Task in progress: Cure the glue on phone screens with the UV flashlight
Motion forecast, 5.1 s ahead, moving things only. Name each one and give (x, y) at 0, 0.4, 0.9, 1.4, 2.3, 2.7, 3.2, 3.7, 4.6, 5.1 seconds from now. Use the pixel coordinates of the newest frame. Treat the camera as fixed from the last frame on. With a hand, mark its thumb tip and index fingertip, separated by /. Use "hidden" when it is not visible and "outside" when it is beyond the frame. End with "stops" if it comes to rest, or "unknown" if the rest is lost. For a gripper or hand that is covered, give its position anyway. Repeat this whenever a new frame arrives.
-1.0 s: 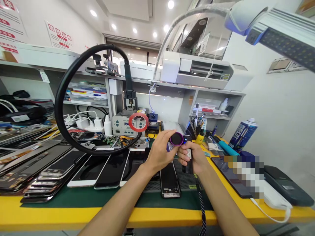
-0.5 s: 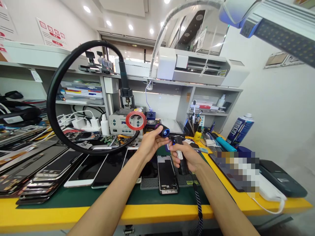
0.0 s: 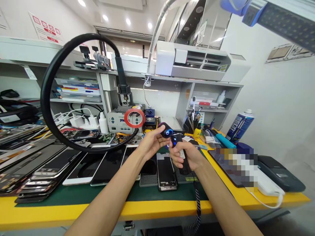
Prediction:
black UV flashlight with purple rim: (178, 147) (176, 144) (176, 149) (174, 150) (174, 150) (176, 151) (176, 150) (174, 151) (177, 137) (183, 148)
left hand: (165, 127)/(167, 132) (168, 128)/(169, 129) (172, 133)/(171, 129) (173, 134)/(169, 129) (171, 134)/(173, 134) (171, 133)/(174, 134) (173, 133)/(175, 136) (172, 131)/(175, 136) (186, 139)/(178, 131) (193, 156)/(179, 133)
right hand: (174, 151)/(172, 147) (178, 153)/(172, 150) (171, 154)/(168, 151) (166, 154)/(167, 152) (169, 156)/(167, 152) (175, 154)/(169, 152) (175, 152)/(170, 151) (173, 155)/(168, 152) (174, 145)/(175, 141) (175, 146)/(179, 143)

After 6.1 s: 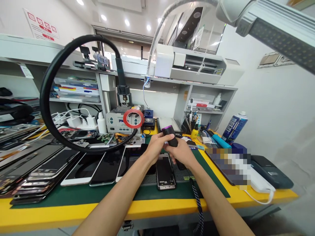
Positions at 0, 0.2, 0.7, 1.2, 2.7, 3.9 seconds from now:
black UV flashlight with purple rim: (172, 140) (174, 147) (176, 148) (177, 149) (169, 141) (166, 147)
left hand: (176, 135)/(173, 137) (172, 130)/(169, 140) (169, 132)/(168, 139) (167, 129)/(172, 135) (173, 131)/(170, 139) (172, 136)/(171, 138)
right hand: (166, 147)/(169, 148) (165, 142)/(168, 147) (167, 137)/(167, 143) (166, 142)/(166, 146) (161, 152)/(164, 152) (163, 160)/(165, 159)

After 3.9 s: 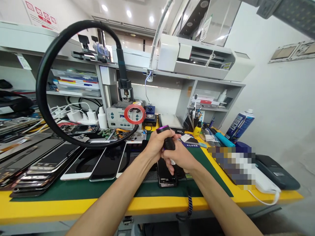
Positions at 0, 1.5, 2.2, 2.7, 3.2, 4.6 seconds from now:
black UV flashlight with purple rim: (169, 144) (171, 143) (180, 128) (206, 130) (192, 132) (190, 130)
black phone screen: (136, 154) (136, 154) (136, 154) (144, 154) (149, 155) (155, 153)
left hand: (175, 132)/(174, 135) (177, 131)/(178, 138) (167, 115)/(167, 124) unknown
right hand: (164, 157)/(167, 156) (165, 157)/(171, 156) (176, 133)/(174, 122) (205, 124)/(203, 130) (188, 127)/(190, 133) (188, 125)/(186, 131)

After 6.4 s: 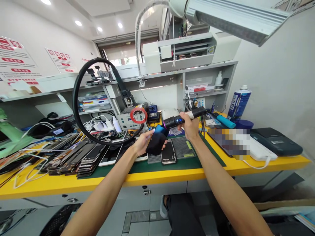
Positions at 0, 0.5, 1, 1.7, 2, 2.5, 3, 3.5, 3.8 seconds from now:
black UV flashlight with purple rim: (184, 117) (184, 117) (186, 118) (170, 134) (172, 132) (174, 128) (175, 129) (172, 131) (172, 128)
black phone screen: (157, 140) (157, 139) (154, 133) stops
left hand: (155, 131)/(164, 135) (154, 129)/(164, 135) (149, 125)/(159, 127) (148, 124)/(155, 125) (149, 124)/(156, 124) (149, 124)/(158, 125) (148, 123)/(156, 122) (148, 123)/(156, 123) (148, 123)/(158, 126)
right hand: (181, 113)/(183, 118) (180, 112)/(180, 118) (181, 113)/(182, 118) (162, 133)/(165, 128) (164, 130)/(167, 125) (166, 126)/(169, 123) (164, 128)/(166, 126) (164, 129)/(165, 129) (164, 126)/(168, 123)

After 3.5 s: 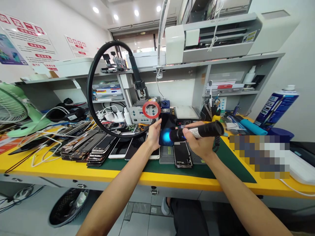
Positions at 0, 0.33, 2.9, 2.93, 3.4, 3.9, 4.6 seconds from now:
black UV flashlight with purple rim: (196, 132) (196, 128) (212, 120) (212, 120) (211, 120) (213, 120) (219, 120)
left hand: (163, 119)/(172, 120) (163, 120)/(175, 124) (91, 145)/(89, 144) stops
right hand: (186, 129)/(186, 129) (186, 125)/(190, 122) (201, 117)/(204, 122) (202, 117)/(204, 122) (202, 119)/(204, 122) (203, 117)/(206, 121) (213, 113)/(213, 118)

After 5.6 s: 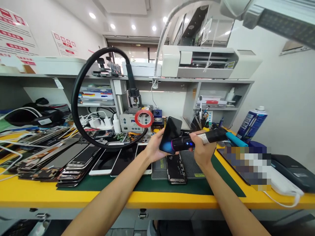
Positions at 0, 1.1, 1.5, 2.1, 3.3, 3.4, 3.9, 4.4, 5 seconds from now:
black UV flashlight with purple rim: (199, 139) (206, 126) (210, 123) (214, 122) (221, 123) (223, 123) (220, 123) (211, 127) (206, 130)
left hand: (166, 128)/(175, 131) (165, 128)/(178, 137) (168, 130)/(181, 139) (170, 131)/(182, 139) (168, 130)/(182, 141) (167, 130)/(181, 140) (167, 130)/(181, 140) (167, 130)/(180, 138) (165, 129)/(180, 137)
right hand: (192, 133)/(192, 137) (195, 119)/(197, 121) (202, 115)/(201, 119) (207, 115)/(206, 119) (212, 116)/(213, 121) (214, 116)/(215, 121) (211, 116)/(211, 121) (201, 120)/(201, 123) (197, 124)/(196, 127)

